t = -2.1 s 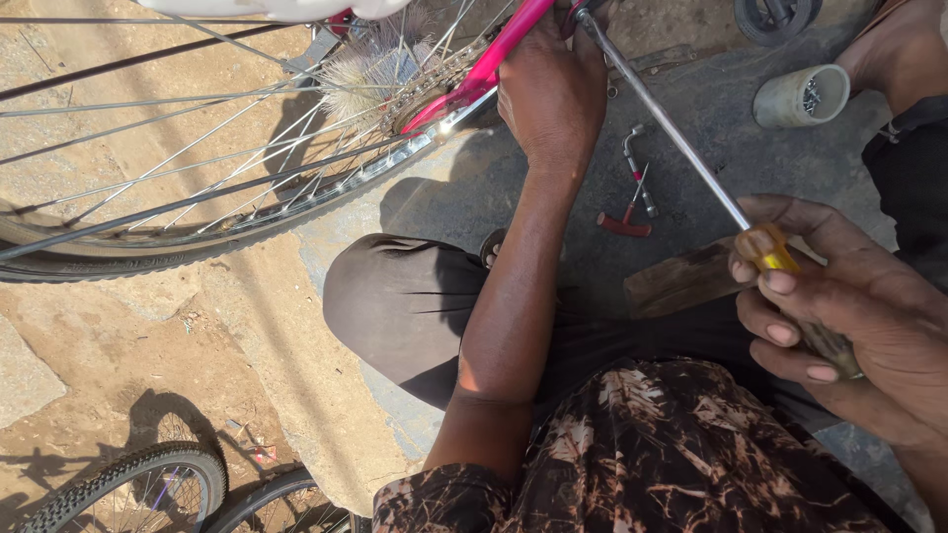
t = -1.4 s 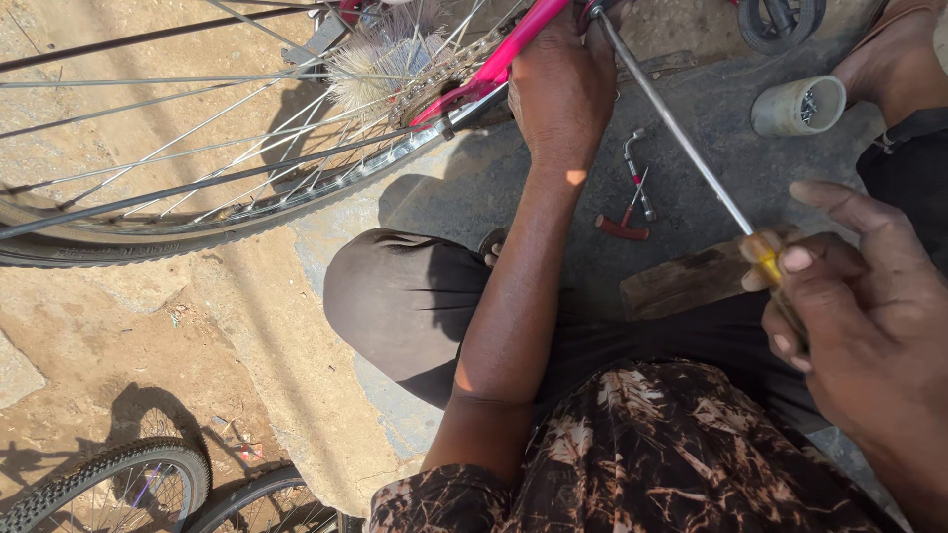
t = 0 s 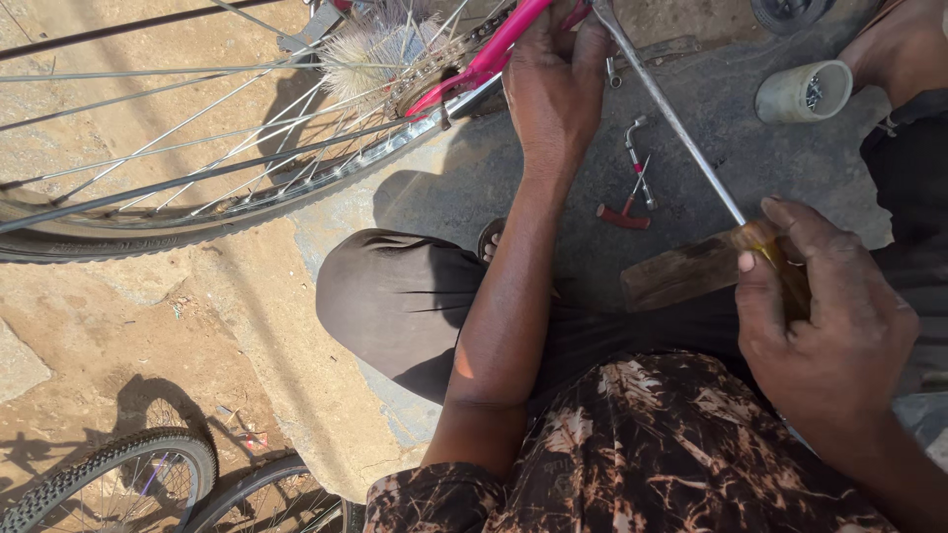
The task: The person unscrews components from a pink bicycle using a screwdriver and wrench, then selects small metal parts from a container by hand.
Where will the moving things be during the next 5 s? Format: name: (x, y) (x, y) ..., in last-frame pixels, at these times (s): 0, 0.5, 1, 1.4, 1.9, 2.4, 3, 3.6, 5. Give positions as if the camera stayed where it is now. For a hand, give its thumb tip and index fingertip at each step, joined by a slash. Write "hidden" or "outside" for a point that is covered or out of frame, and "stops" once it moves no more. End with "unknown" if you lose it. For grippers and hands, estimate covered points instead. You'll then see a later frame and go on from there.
long screwdriver with yellow handle: (717, 187) (708, 192) (696, 207) (654, 206) (651, 218) (671, 224) (658, 215) (676, 214) (678, 204)
small silver screw: hidden hidden hidden (552, 19) (547, 33) (567, 25) (570, 10) (563, 10) (559, 4)
left hand: (603, 18)/outside (597, 28)/outside (587, 8)/(593, 2) (523, 27)/(523, 6) (532, 34)/(539, 14) (572, 33)/(540, 4) (551, 40)/outside (554, 41)/outside (546, 28)/outside
right hand: (752, 266)/(756, 212) (760, 271)/(742, 224) (738, 284)/(724, 243) (698, 286)/(686, 247) (699, 293)/(684, 255) (700, 308)/(698, 258) (717, 295)/(669, 263) (730, 277)/(687, 233) (771, 251)/(724, 232)

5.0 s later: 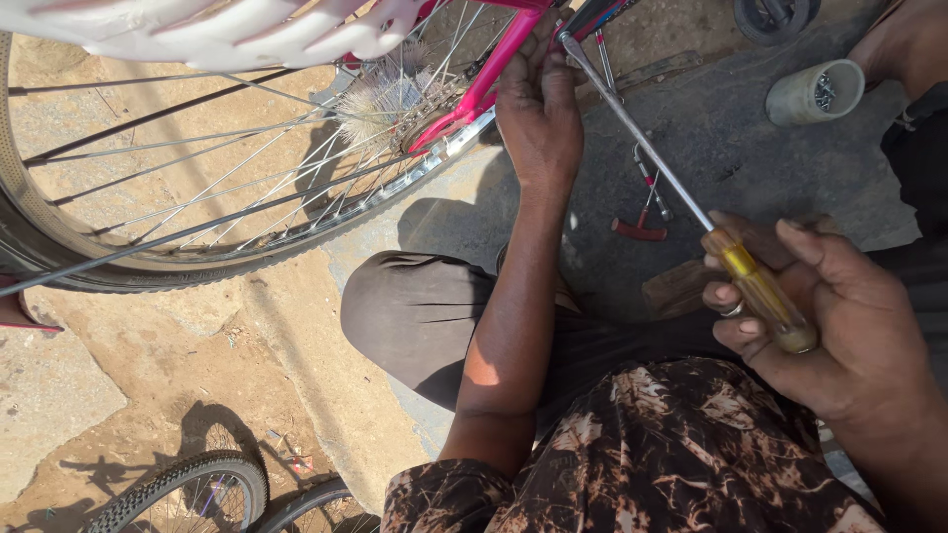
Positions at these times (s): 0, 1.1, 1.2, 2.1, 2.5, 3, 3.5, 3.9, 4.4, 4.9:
long screwdriver with yellow handle: (686, 198) (594, 229) (588, 233) (566, 228) (552, 237) (550, 236) (548, 226) (559, 204) (611, 245) (574, 236)
small silver screw: (564, 36) (492, 35) stops
left hand: (555, 57)/(545, 17) (521, 48)/(515, 28) (513, 49)/(508, 31) (506, 90)/(502, 72) (519, 66)/(496, 63) (500, 67)/(491, 64) (505, 50)/(477, 36) (499, 44)/(467, 28) (510, 47)/(481, 29) (493, 73)/(470, 58)
right hand: (775, 233)/(732, 221) (618, 268)/(609, 229) (611, 270)/(600, 233) (571, 261)/(569, 233) (565, 253)/(574, 210) (567, 257)/(578, 228) (559, 255)/(561, 222) (561, 225)/(575, 198) (637, 311)/(642, 256) (632, 307)/(606, 258)

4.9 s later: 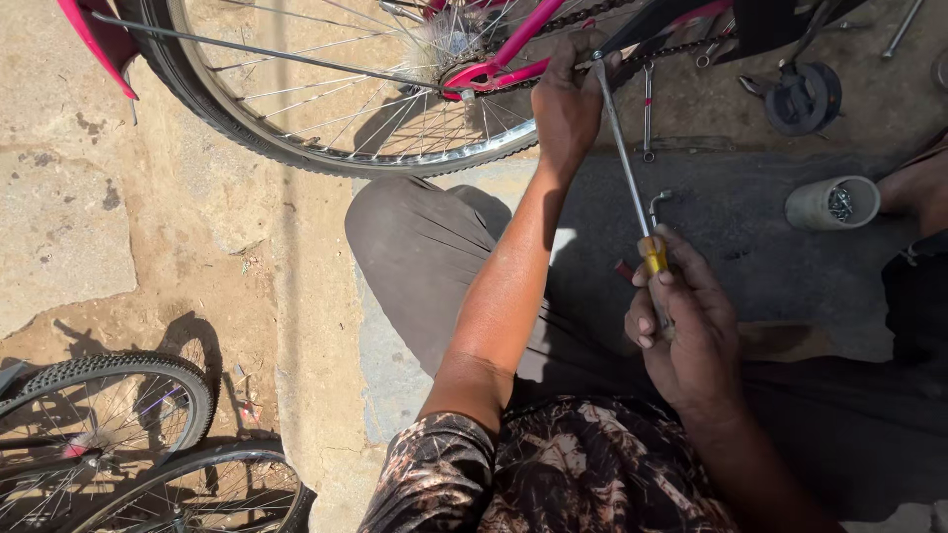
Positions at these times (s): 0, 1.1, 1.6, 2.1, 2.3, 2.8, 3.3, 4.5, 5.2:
long screwdriver with yellow handle: (635, 198) (616, 227) (614, 229) (628, 221) (649, 222) (651, 226) (657, 233) (646, 223) (650, 239)
small silver screw: (597, 55) (603, 67) (610, 71) (616, 69) (616, 69) (616, 72) (619, 73) (620, 71) (638, 89)
left hand: (613, 56)/(599, 37) (627, 69)/(615, 56) (632, 72)/(620, 60) (634, 70)/(620, 61) (636, 74)/(624, 61) (638, 74)/(626, 61) (639, 73)/(628, 63) (637, 70)/(623, 69) (662, 90)/(646, 83)
right hand: (664, 277)/(655, 232) (643, 268)/(602, 270) (649, 267)/(603, 273) (651, 288)/(616, 264) (659, 293)/(660, 253) (670, 293)/(664, 252) (704, 285)/(679, 255) (676, 309)/(663, 268) (672, 325)/(660, 289)

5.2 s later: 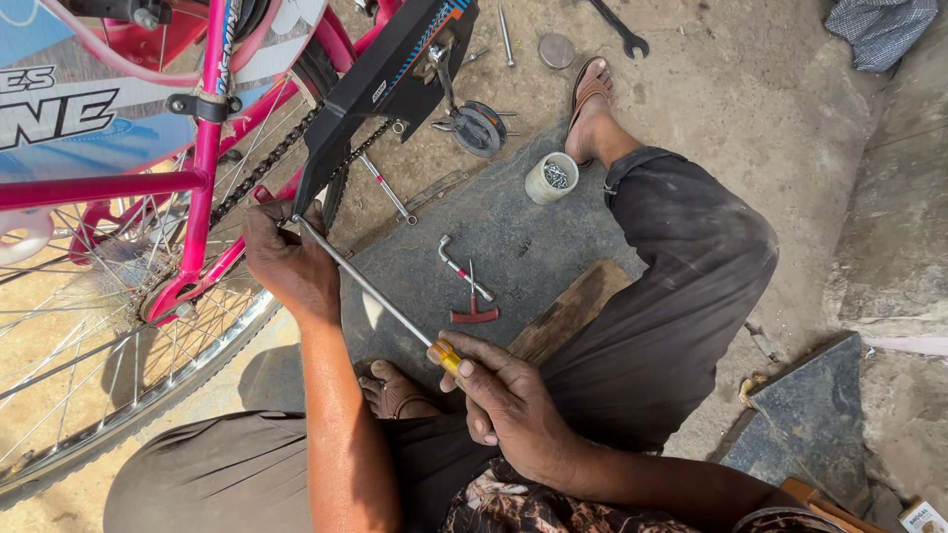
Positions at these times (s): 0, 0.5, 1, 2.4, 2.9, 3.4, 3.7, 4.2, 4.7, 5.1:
long screwdriver with yellow handle: (400, 317) (392, 330) (395, 316) (392, 303) (391, 298) (399, 289) (395, 297) (403, 285) stops
left hand: (315, 203)/(295, 212) (309, 216)/(283, 223) (304, 212)/(282, 219) (294, 215)/(277, 209) (294, 220)/(280, 211) (295, 222)/(279, 212) (293, 221)/(277, 210) (298, 218)/(274, 204) stops
right hand: (467, 366)/(445, 339) (467, 364)/(437, 329) (461, 355)/(438, 316) (468, 306)/(438, 299) (461, 311)/(434, 306) (456, 328)/(441, 299) (467, 305)/(438, 297) (468, 317)/(443, 301) (475, 307)/(454, 289) (482, 294)/(468, 274)

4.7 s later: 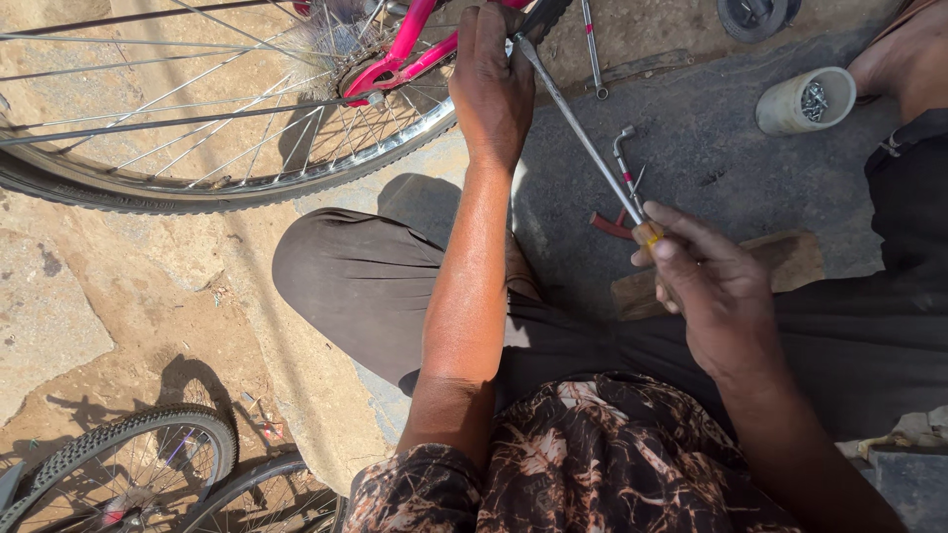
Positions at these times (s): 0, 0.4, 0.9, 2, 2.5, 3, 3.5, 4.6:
long screwdriver with yellow handle: (610, 179) (621, 173) (621, 180) (621, 186) (622, 191) (587, 228) stops
small silver screw: (517, 36) (518, 37) (517, 33) (519, 35) (509, 17) (509, 17) hidden hidden
right hand: (669, 245)/(649, 211) (689, 235)/(680, 203) (696, 235)/(658, 217) (698, 232)/(669, 201) (660, 238)/(659, 216) (554, 74)/(563, 69) (514, 13)/(535, 15) (530, 34)/(533, 20)

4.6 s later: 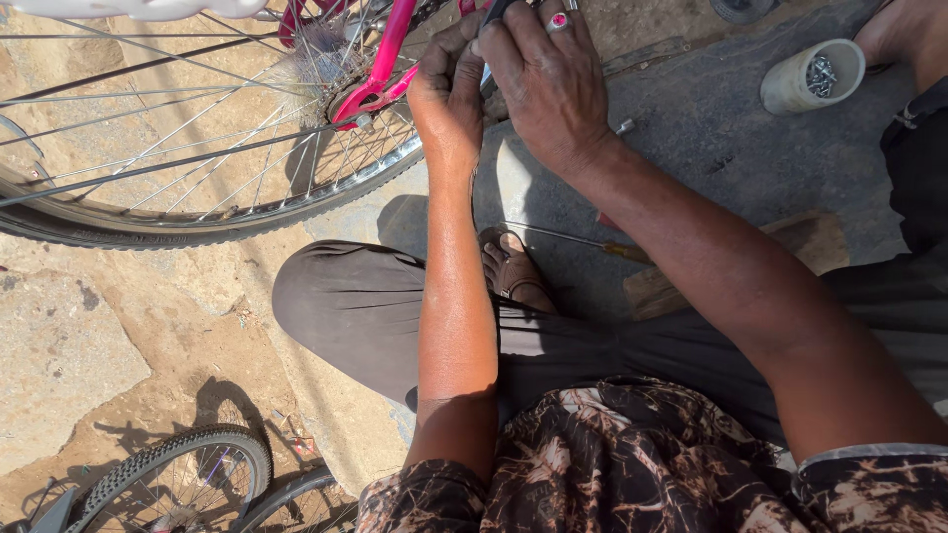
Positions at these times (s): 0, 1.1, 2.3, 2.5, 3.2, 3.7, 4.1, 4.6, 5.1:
small silver screw: hidden hidden (584, 150) hidden hidden hidden hidden (563, 164) (563, 164)
left hand: (478, 47)/(477, 24) (481, 43)/(480, 23) (459, 21)/(465, 28) (410, 42)/(396, 29) (455, 2)/outside outside outside outside outside
right hand: (499, 54)/(500, 41) (490, 37)/(500, 26) (585, 153)/(592, 149) (577, 174)/(591, 163) (492, 147)/(482, 97) (484, 116)/(484, 82) (495, 65)/(496, 45) (524, 36)/(523, 31) (532, 58)/(524, 45)

